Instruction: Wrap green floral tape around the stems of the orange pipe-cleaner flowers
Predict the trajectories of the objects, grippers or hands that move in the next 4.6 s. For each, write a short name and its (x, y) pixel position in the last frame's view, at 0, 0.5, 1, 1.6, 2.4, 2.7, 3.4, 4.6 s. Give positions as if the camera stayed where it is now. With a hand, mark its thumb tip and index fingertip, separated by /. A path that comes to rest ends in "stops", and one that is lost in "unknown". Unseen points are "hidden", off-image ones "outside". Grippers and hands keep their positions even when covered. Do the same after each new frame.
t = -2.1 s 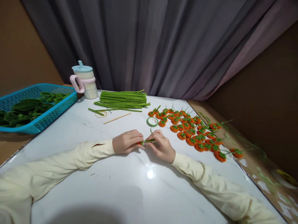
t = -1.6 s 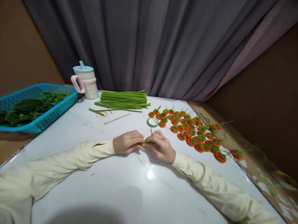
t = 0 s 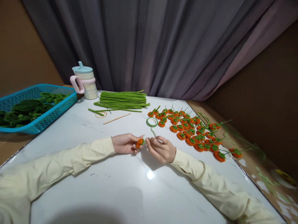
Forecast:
orange pipe-cleaner flower with green stem: (140, 143) (141, 142) (141, 142) (140, 142) (141, 147) (138, 145) (139, 143) (132, 149)
left hand: (146, 139)/(143, 142) (142, 149)/(144, 142) (143, 148)/(143, 145) (144, 138)/(142, 141) (144, 148)/(142, 149) (142, 150)/(140, 151) (144, 145)/(141, 142) (138, 145)/(136, 151)
right hand: (151, 148)/(143, 146) (144, 143)/(146, 148) (144, 147)/(145, 148) (150, 141)/(145, 142) (143, 148)/(143, 151) (144, 150)/(143, 151) (143, 140)/(143, 142) (144, 150)/(140, 148)

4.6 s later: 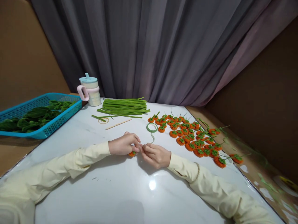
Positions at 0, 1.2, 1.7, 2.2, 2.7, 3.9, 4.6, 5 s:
orange pipe-cleaner flower with green stem: (132, 154) hidden hidden (139, 148) hidden hidden hidden hidden
left hand: (138, 150)/(136, 155) (138, 147)/(135, 150) (133, 147)/(134, 152) (140, 147)/(134, 149) (139, 144)/(140, 152) (141, 148)/(144, 151) (140, 149)/(144, 153) (142, 149)/(143, 155)
right hand: (143, 155)/(140, 153) (143, 149)/(140, 148) (143, 150)/(139, 148) (143, 148)/(140, 149) (148, 153)/(142, 151) (149, 151)/(145, 146) (151, 150)/(147, 150) (154, 155)/(148, 152)

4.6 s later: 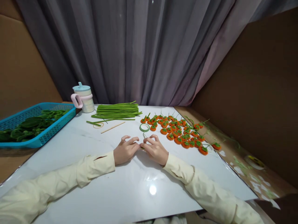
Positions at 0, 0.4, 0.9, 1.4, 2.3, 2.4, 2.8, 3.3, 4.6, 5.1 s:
left hand: (134, 146)/(138, 149) (135, 146)/(137, 151) (141, 150)/(138, 151) (138, 144)/(137, 150) (138, 146)/(137, 150) (141, 147)/(137, 150) (138, 145)/(138, 150) (136, 146)/(138, 152) (137, 145)/(136, 150) (137, 143)/(137, 148)

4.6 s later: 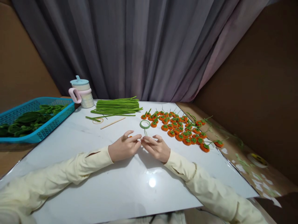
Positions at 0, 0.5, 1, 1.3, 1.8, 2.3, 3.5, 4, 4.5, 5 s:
left hand: (137, 141)/(137, 146) (137, 140)/(137, 144) (140, 143)/(137, 149) (146, 145)/(138, 155) (137, 139)/(138, 145) (144, 144)/(138, 152) (146, 144)/(139, 150) (147, 142)/(141, 150) (141, 141)/(138, 149) (145, 144)/(138, 148)

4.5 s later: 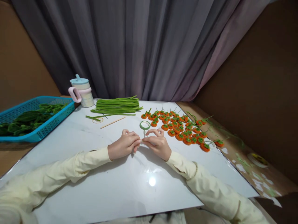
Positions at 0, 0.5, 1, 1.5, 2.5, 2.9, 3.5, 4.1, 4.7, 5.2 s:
left hand: (141, 140)/(138, 148) (145, 144)/(138, 148) (138, 140)/(138, 144) (137, 140)/(139, 143) (138, 142)/(139, 144) (140, 142)/(138, 145) (143, 143)/(139, 148) (142, 143)/(140, 145) (142, 144)/(140, 146) (143, 155)/(142, 159)
right hand: (143, 141)/(142, 142) (146, 141)/(143, 143) (144, 142)/(141, 143) (142, 142)/(141, 142) (141, 142)/(141, 142) (141, 142)/(142, 144) (146, 143)/(146, 148) (144, 145)/(144, 145) (141, 148)/(143, 149) (144, 162)/(149, 158)

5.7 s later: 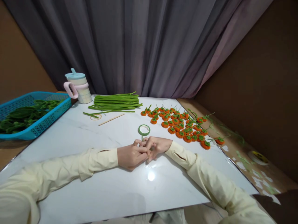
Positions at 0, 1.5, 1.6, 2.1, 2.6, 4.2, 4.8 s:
roll of green floral tape: (144, 130) (142, 133) (143, 131) (142, 131) (148, 135) stops
left hand: (142, 157)/(145, 161) (136, 140)/(142, 136) (136, 138)/(142, 131) (135, 126)/(140, 118) (134, 124)/(137, 117) (146, 107)/(148, 114) (143, 116)/(138, 123)
right hand: (150, 165)/(151, 160) (152, 166)/(138, 150) (154, 166)/(139, 148) (150, 127)/(136, 118) (153, 132)/(157, 129) (156, 113)/(158, 121) (151, 120)/(151, 125)

